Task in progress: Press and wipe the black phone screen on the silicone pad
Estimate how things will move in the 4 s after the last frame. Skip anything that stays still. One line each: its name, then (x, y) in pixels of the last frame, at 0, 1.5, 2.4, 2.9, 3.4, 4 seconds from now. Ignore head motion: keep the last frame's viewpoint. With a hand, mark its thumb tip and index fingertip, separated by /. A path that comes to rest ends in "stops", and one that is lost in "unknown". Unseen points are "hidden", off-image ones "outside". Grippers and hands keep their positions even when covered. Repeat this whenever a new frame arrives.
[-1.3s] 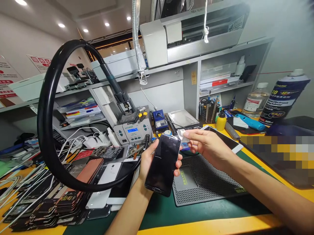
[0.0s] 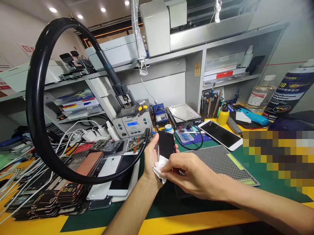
blue-backed smartphone with black screen: (166, 149) hidden (169, 155) (172, 159) (175, 163) (174, 163)
small white wiping cloth: (160, 169) (168, 161) (172, 159) (177, 148) (179, 149) (178, 151)
right hand: (164, 175)/(162, 179) (164, 160)/(175, 166) (166, 153)/(177, 164) (173, 141)/(182, 152) (175, 143)/(184, 153) (174, 149)/(184, 158)

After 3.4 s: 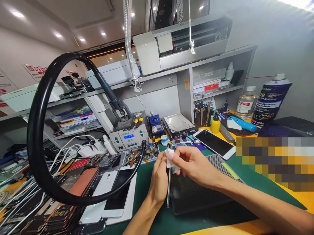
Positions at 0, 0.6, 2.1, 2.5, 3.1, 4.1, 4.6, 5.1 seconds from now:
blue-backed smartphone with black screen: (169, 176) (168, 176) hidden hidden (162, 166) (162, 170) (158, 168) (153, 166)
small white wiping cloth: (172, 161) (170, 164) (161, 165) (162, 168) (168, 168) (167, 160) (164, 179) (163, 197)
right hand: (167, 155)/(177, 165) (166, 162)/(178, 171) (167, 170)/(160, 168) (159, 173)/(166, 170) (162, 168)/(167, 174) (165, 159)/(169, 167) (160, 179)/(167, 183) (163, 206)/(172, 201)

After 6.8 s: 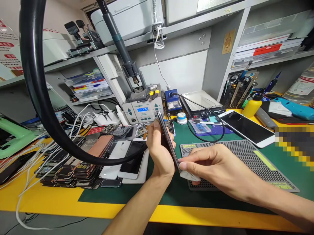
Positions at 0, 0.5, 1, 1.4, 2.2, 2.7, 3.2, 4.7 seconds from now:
blue-backed smartphone with black screen: (168, 142) (163, 141) (164, 140) (166, 142) (165, 141) (165, 142) (165, 142) (160, 138)
small white wiping cloth: (189, 176) (185, 178) (188, 179) (189, 177) (188, 175) (188, 174) (187, 174) (195, 168)
left hand: (157, 123)/(164, 133) (156, 124)/(162, 116) (160, 124)/(166, 114) (158, 125)/(162, 120) (155, 122)/(161, 121) (158, 124)/(161, 122) (157, 126)/(161, 122) (151, 124)/(165, 112)
right hand: (179, 166)/(185, 180) (178, 172)/(174, 173) (179, 166)/(176, 173) (179, 164)/(179, 174) (179, 162)/(178, 174) (178, 162)/(172, 166) (177, 162)/(171, 166) (184, 152)/(187, 165)

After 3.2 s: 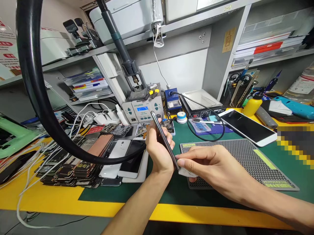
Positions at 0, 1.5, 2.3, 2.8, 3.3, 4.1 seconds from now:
small white wiping cloth: (187, 173) (195, 167) (190, 175) (188, 173) (187, 177) (186, 176)
left hand: (157, 125)/(161, 121) (151, 123)/(165, 111) (157, 123)/(170, 116) (156, 123)/(170, 115) (160, 122)/(173, 117) (156, 123)/(171, 118)
right hand: (177, 161)/(171, 165) (183, 151)/(186, 164) (176, 163)/(192, 175) (178, 159)/(190, 177) (170, 165)/(187, 177) (170, 165)/(185, 176)

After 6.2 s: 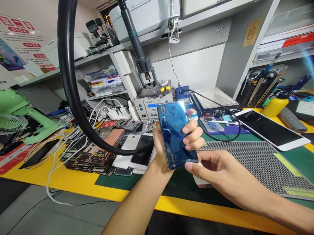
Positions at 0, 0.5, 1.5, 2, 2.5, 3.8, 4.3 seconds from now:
blue-backed smartphone with black screen: (177, 135) (177, 135) (180, 137) (188, 131) (192, 131) (192, 149) (192, 149)
small white wiping cloth: (200, 178) (203, 177) (205, 171) (211, 147) (213, 153) (228, 165) (228, 165)
left hand: (169, 115)/(189, 109) (170, 115)/(188, 110) (172, 115)/(193, 111) (177, 113)/(175, 120) unknown
right hand: (184, 168)/(201, 178) (186, 165)/(203, 178) (189, 157)/(205, 173) (206, 130)/(207, 150) (199, 139)/(214, 152) (214, 129)/(205, 129) (212, 127)/(206, 129)

